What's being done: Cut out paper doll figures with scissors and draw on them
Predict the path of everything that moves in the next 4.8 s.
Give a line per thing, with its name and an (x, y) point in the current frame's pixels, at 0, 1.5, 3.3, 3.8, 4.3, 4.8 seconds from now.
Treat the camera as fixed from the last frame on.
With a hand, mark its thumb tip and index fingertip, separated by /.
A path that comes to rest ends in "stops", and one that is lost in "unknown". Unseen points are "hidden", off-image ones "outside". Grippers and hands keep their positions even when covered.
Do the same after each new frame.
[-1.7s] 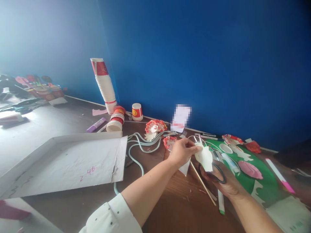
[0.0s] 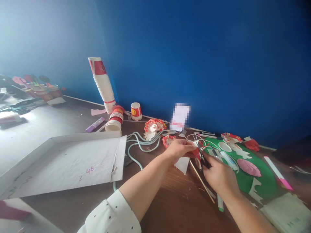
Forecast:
black-handled scissors: (205, 159) (205, 165) (210, 157) stops
left hand: (202, 147)/(197, 148) (194, 143)/(193, 146) (193, 149)/(192, 149) (194, 152)/(192, 150) (198, 155)/(195, 154) (199, 149)/(195, 149)
right hand: (200, 159)/(198, 150) (194, 164)/(190, 158) (198, 156)/(199, 146) (200, 155)/(199, 149) (203, 154)/(202, 144) (202, 154)/(199, 149)

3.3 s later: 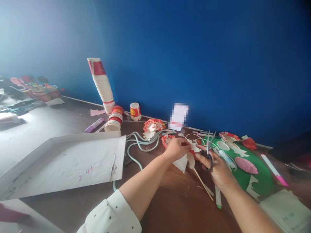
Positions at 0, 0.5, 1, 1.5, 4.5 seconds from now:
black-handled scissors: (208, 155) (210, 156) (212, 155) (211, 155) (205, 163)
white paper doll cutout: (192, 154) (194, 154) (195, 158) (194, 149) (189, 147)
left hand: (192, 147)/(191, 148) (192, 151)/(191, 149) (197, 154)/(193, 152) (197, 147)/(193, 148) (192, 144)/(190, 145)
right hand: (197, 154)/(197, 145) (199, 154)/(197, 147) (202, 153)/(200, 143) (200, 152)/(198, 148) (194, 157)/(201, 168)

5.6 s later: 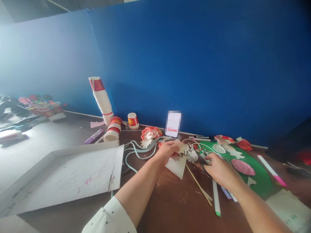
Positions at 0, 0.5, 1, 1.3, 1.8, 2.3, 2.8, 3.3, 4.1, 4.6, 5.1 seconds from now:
black-handled scissors: (201, 159) (201, 162) (204, 172) stops
white paper doll cutout: (182, 148) (181, 147) (181, 146) (191, 154) (190, 155) (180, 145) (175, 158) (176, 159) (181, 169) (186, 186) (187, 187)
white piece of cup paper: (176, 166) (176, 166) (176, 166) (176, 166) (176, 166) (176, 166) (181, 170) (181, 169) (172, 157) (175, 161) (175, 161)
white marker with green end: (216, 197) (216, 197) (216, 197) (216, 197) (216, 197) (216, 197) (230, 209) (230, 214) (234, 209) (226, 200) (233, 198)
left hand: (183, 148)/(182, 144) (182, 146)/(178, 146) (183, 153)/(183, 151) (189, 159)/(188, 155) (187, 155)/(185, 154) (179, 146)/(176, 147) (174, 160)/(171, 160) (174, 163)/(172, 162) (176, 171)/(175, 164) (180, 186)/(178, 190) (183, 182)/(180, 172)
right hand: (199, 162)/(206, 161) (203, 170)/(207, 169) (198, 156)/(196, 150) (193, 155)/(193, 157) (191, 156)/(189, 154) (206, 161)/(204, 163) (228, 193)/(215, 191) (228, 193)/(220, 195) (232, 200)/(228, 197) (213, 195)/(214, 198) (217, 193)/(211, 183)

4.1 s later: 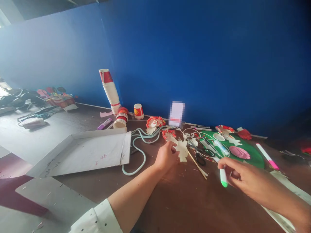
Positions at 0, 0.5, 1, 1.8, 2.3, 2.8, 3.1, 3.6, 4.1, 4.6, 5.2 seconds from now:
white paper doll cutout: (182, 151) (185, 163) (187, 165) (180, 148) (179, 150) stops
white marker with green end: (223, 175) (214, 163) (222, 161) (206, 140) (196, 147) (190, 149) (189, 150) (187, 151) stops
left hand: (177, 153)/(177, 147) (180, 163)/(179, 167) (183, 161)/(181, 154) (177, 150)/(180, 152) (180, 160)/(183, 153) (179, 170)/(184, 152) stops
right hand: (224, 174)/(221, 172) (207, 167)/(208, 170) (211, 167)/(207, 160) (199, 148)/(198, 145) (190, 155)/(189, 154) (186, 156)/(185, 156) (184, 157)/(183, 156) stops

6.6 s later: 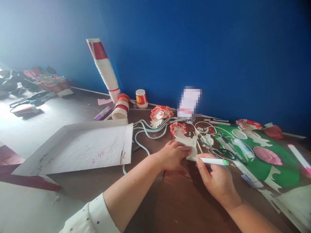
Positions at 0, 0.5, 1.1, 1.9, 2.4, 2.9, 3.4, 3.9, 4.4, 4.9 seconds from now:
white marker with green end: (214, 161) (210, 160) (212, 161) (218, 161) (215, 161) (213, 161) (213, 161) (213, 161) (226, 156) (220, 144)
left hand: (192, 177)/(195, 152) (191, 176)/(195, 153) (192, 178)/(195, 153) (178, 135)/(162, 124) (175, 135)/(161, 123) (178, 139)/(164, 125) (180, 143)/(163, 129) (182, 143)/(167, 129) (195, 142)/(194, 136) (206, 154)/(208, 148)
right hand: (198, 159)/(197, 157) (197, 160)/(195, 158) (197, 160)/(196, 158) (203, 160)/(202, 157) (202, 159)/(200, 157) (200, 159)/(200, 158) (200, 159)/(199, 157) (200, 159)/(199, 157) (206, 153)/(203, 150) (206, 147)/(205, 145)

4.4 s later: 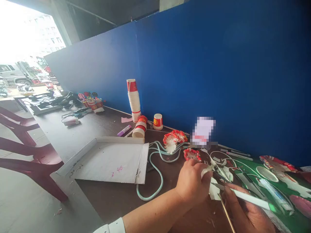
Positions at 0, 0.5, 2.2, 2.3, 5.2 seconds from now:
white piece of cup paper: (207, 171) (200, 168) hidden hidden hidden
white marker with green end: (248, 197) (240, 182) hidden hidden hidden
paper cutout with red frilled edge: (172, 141) (172, 141) (172, 141) (172, 140) (162, 140)
left hand: (211, 173)/(210, 167) (224, 190)/(226, 184) (214, 187)/(212, 167) (214, 188)/(213, 169) unknown
right hand: (224, 189)/(221, 185) (223, 181)/(223, 180) (175, 140)/(177, 141) (176, 140)/(178, 141) (162, 138)/(163, 140)

